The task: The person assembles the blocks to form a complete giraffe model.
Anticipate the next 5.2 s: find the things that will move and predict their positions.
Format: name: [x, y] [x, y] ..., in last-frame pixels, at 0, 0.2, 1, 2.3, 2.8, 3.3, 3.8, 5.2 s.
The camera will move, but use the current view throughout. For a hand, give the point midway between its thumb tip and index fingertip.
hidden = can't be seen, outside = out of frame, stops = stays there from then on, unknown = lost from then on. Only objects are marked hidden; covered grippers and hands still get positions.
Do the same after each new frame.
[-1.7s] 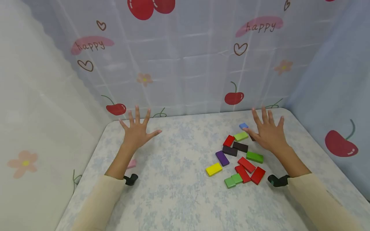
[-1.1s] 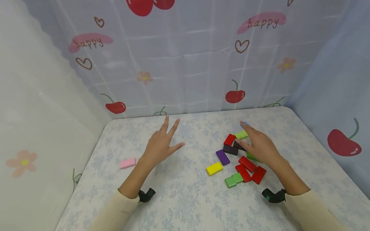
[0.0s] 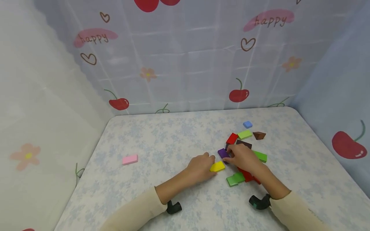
yellow block: [217, 167] [213, 166] [182, 153] [178, 155] stops
purple block: [224, 155] [223, 155] [214, 155] [187, 162] [188, 163] [180, 164] [178, 162] [177, 162]
left hand: [216, 169] [211, 169] [180, 156] [177, 150] stops
right hand: [227, 158] [227, 158] [217, 158] [190, 163] [193, 165] [186, 166] [184, 165] [183, 162]

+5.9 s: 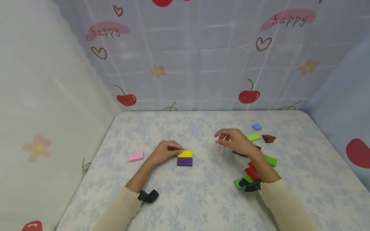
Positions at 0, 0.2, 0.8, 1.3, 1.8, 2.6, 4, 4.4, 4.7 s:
red block: [240, 142] [240, 142] [241, 141] [241, 141] [237, 140] [223, 142] [205, 154] [202, 156] [201, 156]
right hand: [217, 140] [226, 137] [242, 138] [242, 139] [240, 141] [228, 144] [210, 156] [207, 158] [205, 158]

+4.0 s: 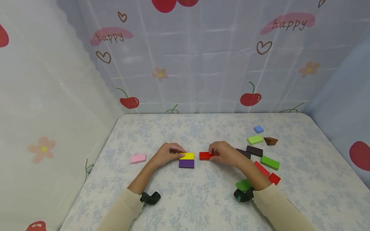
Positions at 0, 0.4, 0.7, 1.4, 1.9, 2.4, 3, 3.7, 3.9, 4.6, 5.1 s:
black block: [245, 153] [245, 153] [245, 153] [245, 153] [245, 153] [245, 153] [245, 153] [240, 153] [238, 154] [234, 154] [223, 155]
right hand: [212, 158] [209, 160] [207, 160] [205, 160] [205, 159] [209, 154] [233, 149] [239, 154] [239, 155] [239, 156] [229, 158]

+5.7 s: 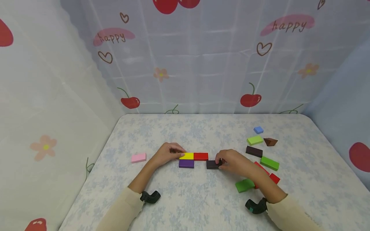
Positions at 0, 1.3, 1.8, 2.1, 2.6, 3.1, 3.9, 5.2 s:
black block: [214, 165] [205, 165] [201, 164] stops
green zigzag block: [245, 185] [245, 185] [245, 185] [245, 185] [245, 185] [245, 185] [245, 185] [234, 184]
right hand: [220, 167] [212, 168] [208, 167] [207, 167] [206, 167] [211, 165] [246, 170] [239, 184]

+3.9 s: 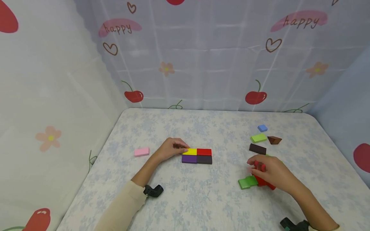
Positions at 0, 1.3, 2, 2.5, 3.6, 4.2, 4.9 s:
green zigzag block: [248, 182] [240, 182] stops
red block: [260, 180] hidden [259, 175] [250, 172] [202, 178] [197, 176] [186, 171]
right hand: [250, 167] [243, 181] [253, 178] [247, 172] [201, 180] [200, 179] [189, 175]

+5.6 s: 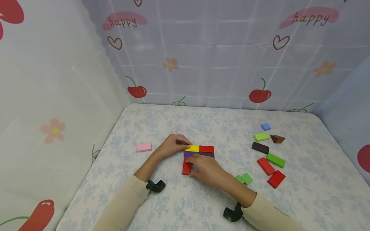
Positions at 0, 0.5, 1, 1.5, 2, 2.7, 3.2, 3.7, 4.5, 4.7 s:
red block: [276, 179] [276, 179] [276, 179] [276, 179] [276, 179] [277, 177] [275, 174] [258, 170] [223, 169] [216, 171]
right hand: [189, 169] [201, 168] [233, 162] [259, 159] [272, 167] [274, 178] [274, 177] [258, 176] [223, 175] [216, 176]

